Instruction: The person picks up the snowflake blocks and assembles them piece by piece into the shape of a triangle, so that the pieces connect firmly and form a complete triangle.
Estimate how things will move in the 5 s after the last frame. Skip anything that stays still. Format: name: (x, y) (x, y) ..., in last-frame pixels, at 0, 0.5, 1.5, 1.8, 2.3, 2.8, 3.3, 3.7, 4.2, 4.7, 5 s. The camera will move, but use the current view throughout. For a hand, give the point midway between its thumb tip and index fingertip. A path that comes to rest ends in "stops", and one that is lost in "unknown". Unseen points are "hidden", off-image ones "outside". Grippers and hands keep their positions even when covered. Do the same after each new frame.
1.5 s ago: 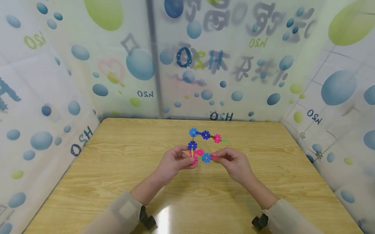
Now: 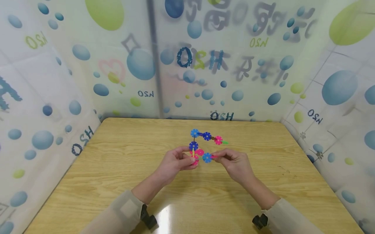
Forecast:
multicolored snowflake block assembly: (202, 146) (201, 145) (204, 145) (200, 144) (198, 143) (196, 142) (189, 140) (188, 140) (188, 139) (191, 137) (194, 136)
pink snowflake block: (200, 152) (200, 152) (200, 152) (200, 152) (200, 152) (200, 152) (200, 152) (200, 152) (202, 154) (207, 155) (209, 155)
left hand: (191, 155) (190, 153) (193, 152) (196, 153) (197, 152) (199, 157) (191, 153) (189, 152) (188, 151) (189, 147) (188, 141)
right hand: (210, 157) (210, 158) (210, 159) (207, 160) (205, 160) (203, 158) (204, 157) (201, 153) (199, 155) (203, 152) (204, 153)

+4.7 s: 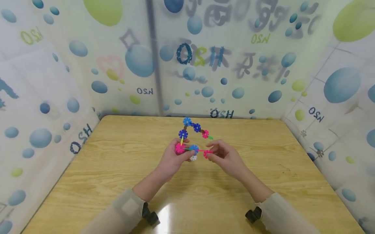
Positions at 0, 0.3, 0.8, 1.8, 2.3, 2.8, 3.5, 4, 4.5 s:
pink snowflake block: (207, 154) (209, 155) (209, 153) (211, 149) (210, 148) (210, 147) (205, 148) stops
left hand: (189, 146) (188, 140) (195, 144) (196, 150) stops

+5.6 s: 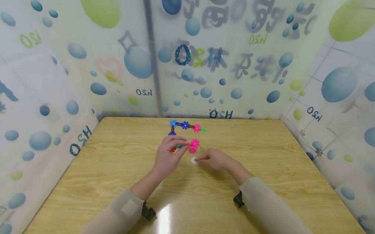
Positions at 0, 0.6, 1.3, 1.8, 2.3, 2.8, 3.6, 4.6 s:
multicolored snowflake block assembly: (182, 135) (184, 137) (186, 138) (187, 139) (187, 138) (186, 137) (188, 137) (191, 138)
pink snowflake block: (195, 144) (198, 146) (199, 148) (200, 149) (200, 149) (199, 148) (201, 148) (207, 144)
white snowflake block: (194, 160) (199, 164) (211, 149) (209, 148) (207, 148) (206, 147) (207, 147) (214, 143)
left hand: (186, 146) (189, 148) (191, 150) (192, 150) (192, 150) (191, 149) (194, 148) (198, 148)
right hand: (193, 162) (197, 163) (209, 149) (208, 147) (206, 149) (205, 150) (206, 149) (206, 144)

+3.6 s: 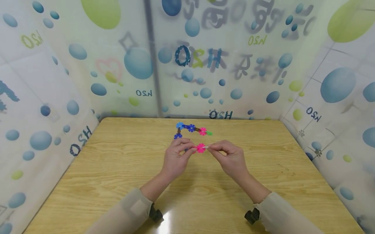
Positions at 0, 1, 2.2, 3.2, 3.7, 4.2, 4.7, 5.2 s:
multicolored snowflake block assembly: (187, 137) (191, 138) (192, 146) (196, 160) (196, 161) (187, 158) (182, 159) (186, 161)
pink snowflake block: (201, 148) (207, 145) (207, 147) (205, 149) (204, 150) (194, 148) (189, 149) (194, 152)
white snowflake block: (206, 147) (214, 143) (213, 145) (206, 143) (201, 144) (191, 141) (186, 142) (192, 145)
pink snowflake block: (192, 150) (192, 150) (192, 150) hidden hidden hidden hidden (203, 152)
left hand: (194, 148) (198, 148) (188, 128) (198, 144) (200, 150) (188, 149) (183, 149) (188, 153)
right hand: (206, 149) (206, 144) (207, 145) (205, 145) (201, 149) (200, 142) (188, 149) (199, 151)

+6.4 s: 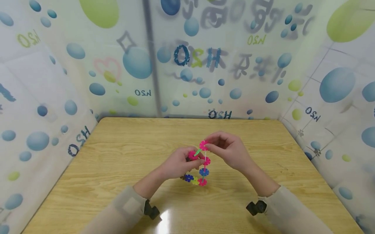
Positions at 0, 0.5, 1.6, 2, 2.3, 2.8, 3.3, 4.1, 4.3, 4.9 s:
multicolored snowflake block assembly: (196, 170) (196, 170) (197, 163) (197, 163) (197, 162) (195, 160) (196, 160) (199, 163) stops
pink snowflake block: (206, 161) (207, 159) (203, 151) stops
white snowflake block: (205, 154) (205, 153) (201, 145) (201, 144) (199, 146) (199, 145) (198, 147) stops
pink snowflake block: (204, 146) (202, 146) (195, 138) (196, 136) (195, 138) (193, 138) (194, 140) stops
left hand: (201, 162) (202, 160) (199, 152) (193, 145) (189, 147) (186, 145) (188, 145) (193, 145) stops
right hand: (203, 144) (201, 146) (201, 150) (201, 150) (199, 151) stops

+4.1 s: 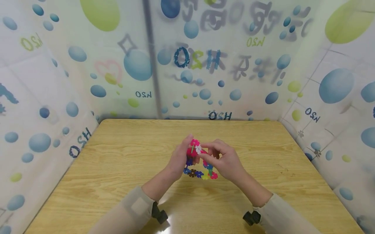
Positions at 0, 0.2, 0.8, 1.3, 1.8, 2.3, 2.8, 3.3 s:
multicolored snowflake block assembly: (199, 164) (199, 164) (200, 165) (201, 165) (202, 163) (198, 160) (202, 159) (206, 148)
pink snowflake block: (203, 153) (204, 154) (203, 154) (204, 153) (205, 150) (202, 147) (206, 146) (212, 136)
white snowflake block: (199, 150) (199, 150) (198, 149) (198, 149) (200, 147) (197, 143) (202, 141) (209, 130)
pink snowflake block: (195, 143) (195, 144) (193, 143) (194, 143) (196, 141) (193, 136) (198, 135) (207, 124)
left hand: (193, 145) (194, 146) (193, 145) (193, 143) (195, 140) (190, 137) (189, 134) (191, 147)
right hand: (196, 152) (197, 153) (197, 152) (198, 152) (199, 149) (208, 160) (211, 157) (216, 149)

